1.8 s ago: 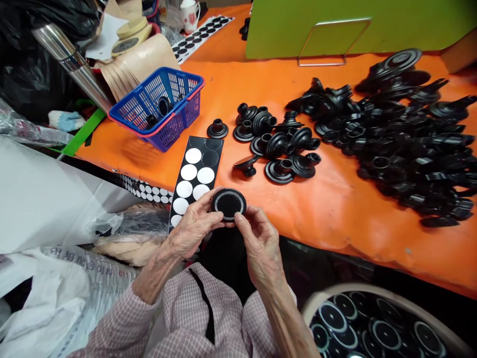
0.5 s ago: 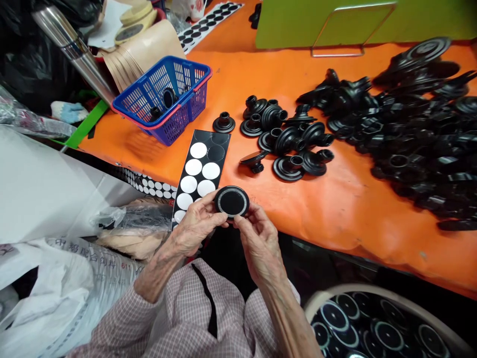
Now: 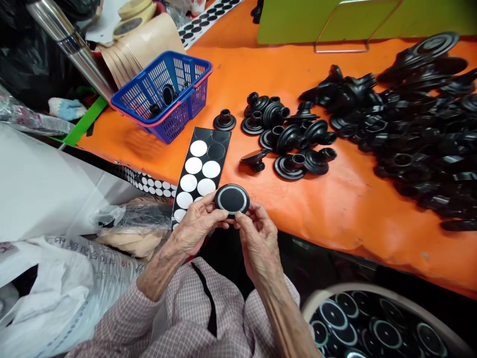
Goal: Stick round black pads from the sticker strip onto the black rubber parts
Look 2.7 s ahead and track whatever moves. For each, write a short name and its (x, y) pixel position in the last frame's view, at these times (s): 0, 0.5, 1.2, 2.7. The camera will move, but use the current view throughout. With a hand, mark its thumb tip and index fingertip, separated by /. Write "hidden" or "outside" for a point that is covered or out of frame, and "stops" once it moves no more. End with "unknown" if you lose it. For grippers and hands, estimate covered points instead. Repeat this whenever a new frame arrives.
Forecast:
black round rubber part: (232, 200) (257, 190) (282, 177) (282, 177)
sticker strip with white circles: (199, 171) (198, 186) (193, 194) (178, 210)
round black pad: (216, 151) (216, 151) (220, 156) (226, 202)
left hand: (237, 212)/(237, 194) (215, 187)/(206, 172) (206, 152)/(207, 157) (181, 200)/(171, 188)
right hand: (236, 209)/(239, 206) (266, 192)/(266, 194) (228, 174)/(221, 149) (238, 197)/(237, 205)

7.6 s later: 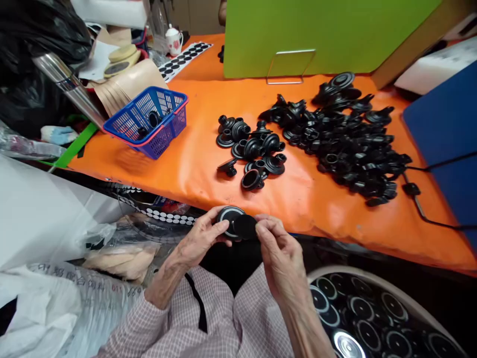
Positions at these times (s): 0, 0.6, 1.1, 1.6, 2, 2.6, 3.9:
black round rubber part: (252, 179) (252, 179) (252, 179) (252, 179) (252, 179) (251, 182) (132, 104)
round black pad: (245, 227) (240, 225) (237, 224) (233, 223) (230, 221) (207, 174) (122, 123)
black round rubber part: (231, 223) (239, 225) (236, 224) (232, 224) (229, 222) (207, 176) (123, 124)
left hand: (233, 221)/(237, 213) (241, 233)/(242, 212) (240, 233)/(241, 212) (233, 223)/(232, 211) (230, 220)/(230, 211) (224, 158)/(217, 176) (107, 84)/(108, 87)
right hand: (258, 225)/(255, 229) (253, 225)/(248, 232) (250, 224)/(247, 230) (245, 225)/(244, 229) (240, 223)/(245, 222) (255, 182)/(252, 180) (151, 105)/(156, 109)

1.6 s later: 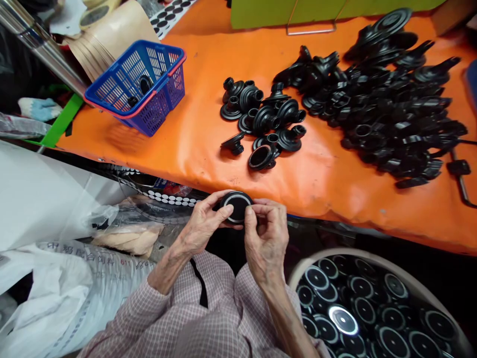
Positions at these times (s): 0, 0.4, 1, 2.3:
black round rubber part: (261, 157) (261, 157) (259, 159) (107, 57)
round black pad: (237, 207) (234, 205) (207, 151) (94, 83)
black round rubber part: (236, 207) (233, 205) (207, 154) (95, 85)
left hand: (237, 207)/(235, 193) (234, 203)/(233, 194) (228, 131)/(219, 154) (65, 22)/(70, 31)
right hand: (250, 208)/(249, 213) (245, 206)/(250, 206) (264, 159)/(261, 157) (127, 52)/(137, 61)

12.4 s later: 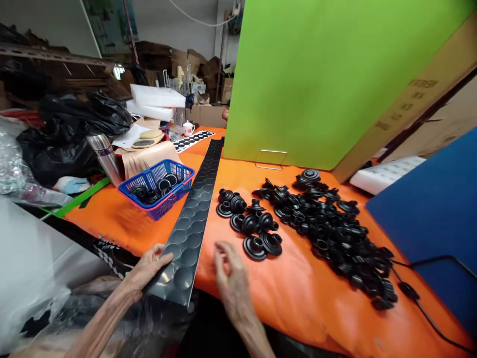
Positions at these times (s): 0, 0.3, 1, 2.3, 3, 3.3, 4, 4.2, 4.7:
long strip of black pads: (192, 217) (194, 211) (199, 200) (196, 212) (193, 212) (192, 216) (201, 213) stops
small heap of black rubber parts: (250, 221) (250, 221) (248, 222) (250, 232) stops
round black pad: hidden hidden hidden (171, 286) (168, 307) (169, 305) (203, 290) (239, 280) (245, 302)
black round rubber part: hidden hidden hidden (218, 232) (218, 232) (218, 232) (218, 232) (218, 232) (217, 244)
right hand: (219, 248)/(215, 242) (277, 236)/(285, 224) (250, 210)/(250, 200) (205, 298)/(202, 300) (172, 310)/(170, 297) (170, 305)/(165, 299) (210, 291)/(208, 284) (244, 279)/(241, 284) (253, 303)/(247, 293)

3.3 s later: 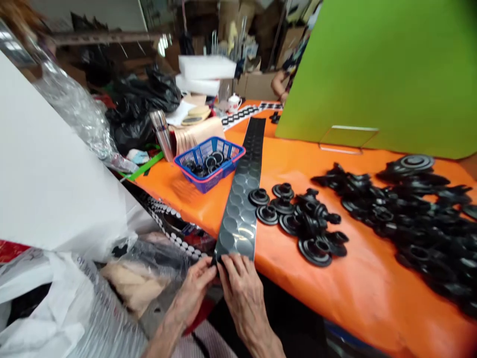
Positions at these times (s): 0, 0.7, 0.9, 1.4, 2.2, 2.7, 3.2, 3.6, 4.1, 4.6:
long strip of black pads: (244, 191) (256, 189) stops
round black pad: (224, 261) (261, 256) (301, 258) (304, 278) (293, 267) (292, 269) (291, 268) (287, 269) (281, 268) (273, 261)
black round rubber part: (267, 214) (267, 214) (267, 214) (268, 223) (284, 266) (285, 266) (285, 267) (283, 268) (278, 266) (272, 261)
left hand: (220, 264)/(223, 260) (262, 247)/(256, 247) (274, 219)/(272, 209) (270, 212)/(269, 213) (291, 275)/(294, 254) (291, 279)/(294, 257) (293, 279)/(297, 261) (291, 274)/(293, 260) (283, 267)/(278, 254) (267, 256)/(263, 245)
right hand: (224, 261)/(218, 255) (268, 260)/(264, 253) (308, 259)/(300, 263) (315, 283)/(306, 273) (313, 274)/(304, 279) (308, 275)/(300, 278) (308, 274)/(300, 277) (303, 272)/(297, 279) (295, 273)/(290, 276) (290, 259)/(287, 262)

